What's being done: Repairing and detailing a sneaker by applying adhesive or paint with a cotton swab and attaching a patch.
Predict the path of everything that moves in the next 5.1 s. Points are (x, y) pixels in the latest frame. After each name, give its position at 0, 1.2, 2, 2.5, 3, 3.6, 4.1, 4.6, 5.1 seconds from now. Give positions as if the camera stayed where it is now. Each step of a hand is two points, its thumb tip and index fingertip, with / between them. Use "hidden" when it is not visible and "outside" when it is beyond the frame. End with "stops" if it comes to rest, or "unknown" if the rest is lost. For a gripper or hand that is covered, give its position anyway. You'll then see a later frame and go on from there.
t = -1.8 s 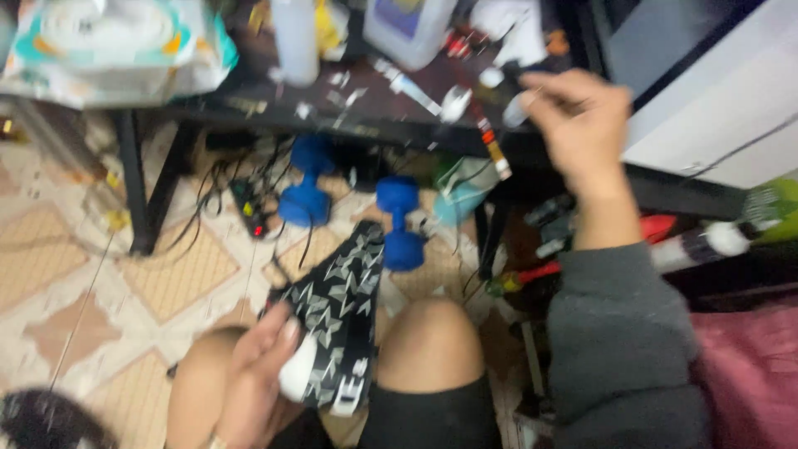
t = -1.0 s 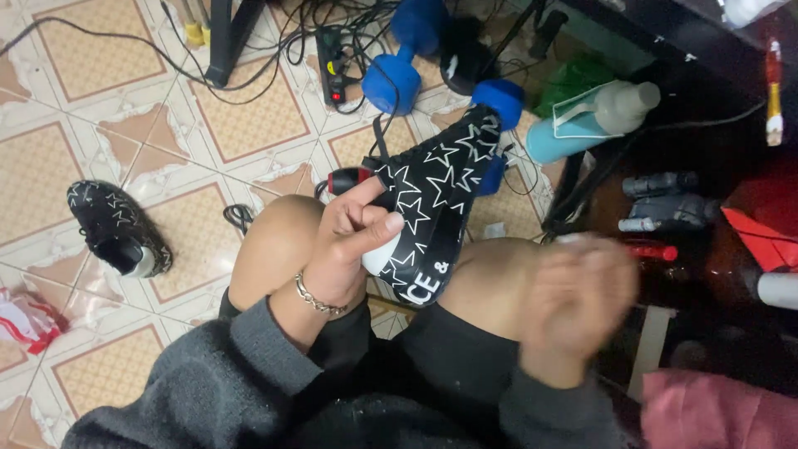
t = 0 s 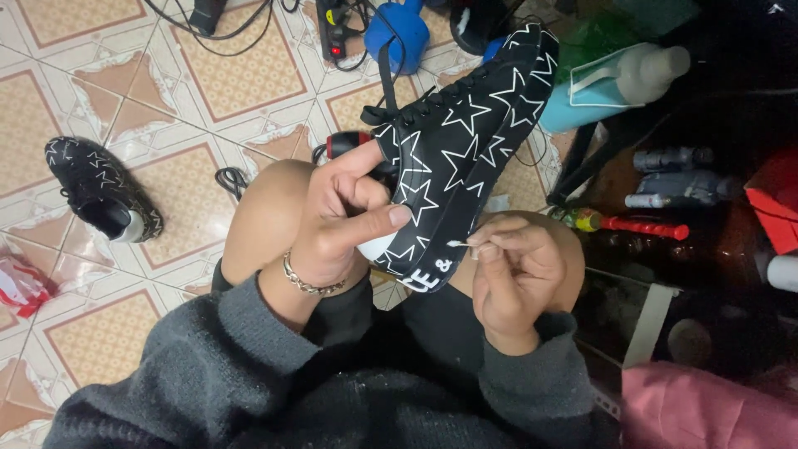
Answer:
black sneaker with white stars: (459, 156) (433, 186) (417, 173) (413, 170) (428, 156) (417, 167) (425, 194) (427, 198) (427, 201)
cotton swab: (466, 243) hidden outside outside hidden hidden hidden hidden hidden
left hand: (406, 215)/(408, 142) (405, 221)/(377, 203) (388, 205)/(384, 150) (383, 202)/(376, 147) (403, 188)/(401, 148) (396, 191)/(387, 149) (409, 211)/(391, 168) (413, 213)/(401, 165) (416, 215)/(417, 177)
right hand: (488, 239)/(498, 244) (776, 196)/(771, 220) outside outside outside unknown

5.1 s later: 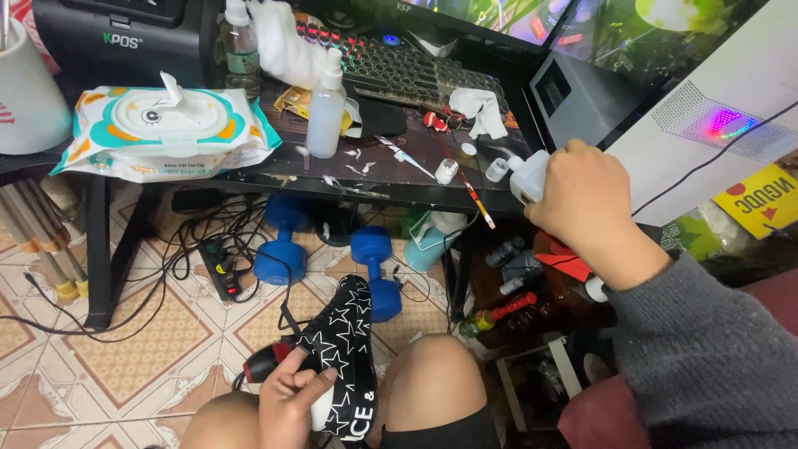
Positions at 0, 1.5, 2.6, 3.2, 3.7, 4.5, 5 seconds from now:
black sneaker with white stars: (339, 358) (340, 357) (328, 339) (322, 349) (333, 344) (326, 318) (327, 309)
cotton swab: hidden hidden (542, 93) (506, 141) (459, 225) (385, 356) (372, 366)
large translucent plastic bottle with label: (537, 181) (598, 131) (422, 66) (422, 66) (422, 66) hidden hidden
left hand: (335, 373)/(325, 344) (334, 368)/(300, 344) (317, 372)/(317, 355) (313, 374)/(286, 351) (322, 358)/(287, 359) (304, 370)/(291, 323) (306, 371)/(291, 322)
right hand: (533, 209)/(561, 192) (558, 105)/(624, 105) (559, 115)/(553, 98) (514, 147)/(511, 139) (537, 134)/(535, 149) (402, 349)/(404, 345) (383, 354)/(393, 356)

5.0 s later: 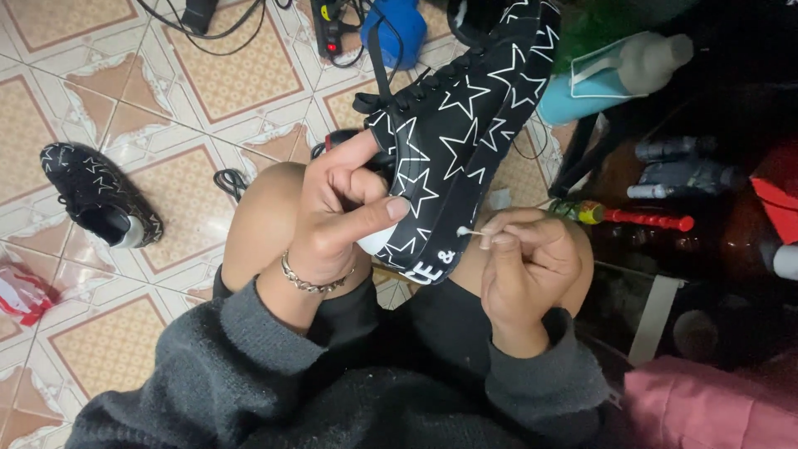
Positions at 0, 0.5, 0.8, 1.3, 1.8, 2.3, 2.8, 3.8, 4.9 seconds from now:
cotton swab: (476, 232) (477, 240) (475, 241) (467, 251) (467, 246) (464, 243) (462, 247) (471, 240) (494, 220)
right hand: (497, 226)/(509, 235) (497, 228)/(510, 234) (497, 228)/(509, 235) (485, 233)/(501, 240) (490, 231)/(503, 241) (483, 231)/(497, 241) (474, 235)/(487, 246) (478, 225)/(489, 242) (516, 213)/(525, 221)

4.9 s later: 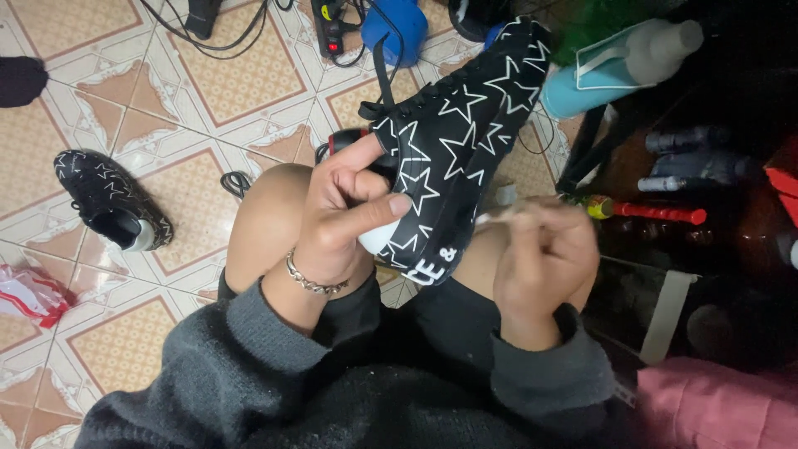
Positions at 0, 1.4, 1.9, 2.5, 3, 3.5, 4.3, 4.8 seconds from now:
black sneaker with white stars: (451, 147) (434, 142) (433, 143) (432, 142) (432, 142) (431, 143) (430, 143) (430, 160)
cotton swab: (494, 218) (468, 238) (466, 237) (463, 237) (466, 238) (474, 233) stops
left hand: (409, 204)/(410, 131) (399, 187)/(389, 132) (398, 186)/(388, 133) (395, 187)/(385, 134) (393, 186)/(384, 132) (400, 185)/(390, 126) (400, 185)/(391, 126) (406, 186)/(395, 140)
right hand: (516, 211)/(525, 219) (468, 233)/(485, 241) (475, 231)/(487, 239) (468, 235)/(485, 244) (472, 236)/(490, 247) (486, 230)/(503, 242) (488, 234)/(501, 248) (502, 219)/(515, 225)

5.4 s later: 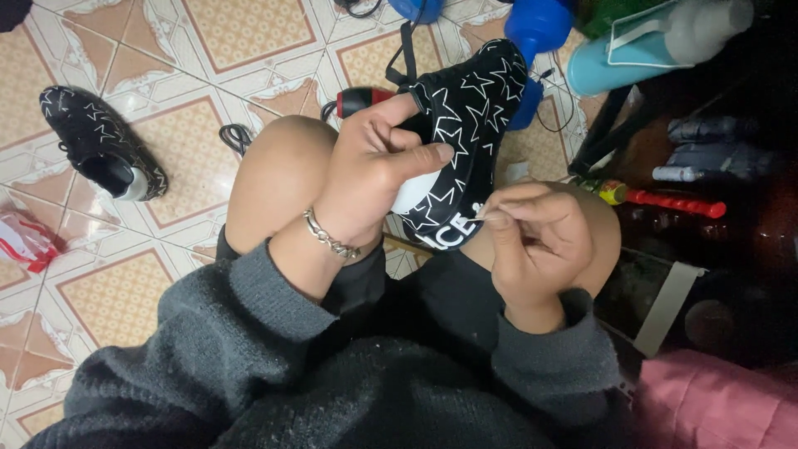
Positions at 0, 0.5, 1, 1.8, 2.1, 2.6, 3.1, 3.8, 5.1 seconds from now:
right hand: (490, 202)/(507, 213) (485, 206)/(500, 219) (486, 203)/(501, 216) (485, 202)/(500, 216) (482, 201)/(497, 215) (485, 200)/(499, 215) (487, 197)/(502, 211) (479, 203)/(490, 217) (499, 201)/(513, 212)

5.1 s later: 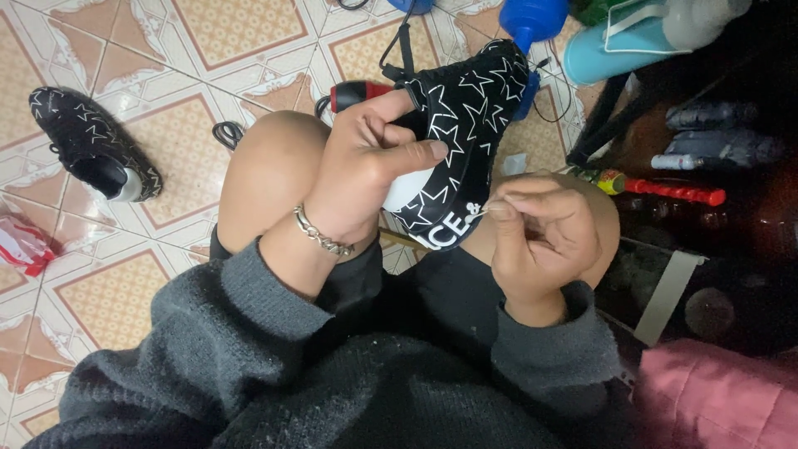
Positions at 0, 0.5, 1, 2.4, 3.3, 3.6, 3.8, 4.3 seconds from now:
black sneaker with white stars: (455, 141) (448, 146) (440, 156) (439, 157) (431, 128) (456, 137) (464, 155) (447, 202)
cotton swab: (483, 211) (505, 205) (474, 208) (476, 207) hidden hidden hidden hidden
left hand: (432, 151)/(431, 118) (433, 147)/(430, 119) (437, 134)/(428, 120) (436, 135)/(426, 119) (430, 116)/(406, 87) (461, 155)/(441, 99) (463, 154)/(462, 146) (439, 134)/(437, 157)
right hand: (494, 194)/(508, 205) (528, 186)/(540, 201) (487, 189)/(499, 199) (487, 185)/(496, 202) (598, 145)/(575, 164) (588, 148)/(566, 162) (589, 153)/(568, 164) (611, 167)/(600, 178)

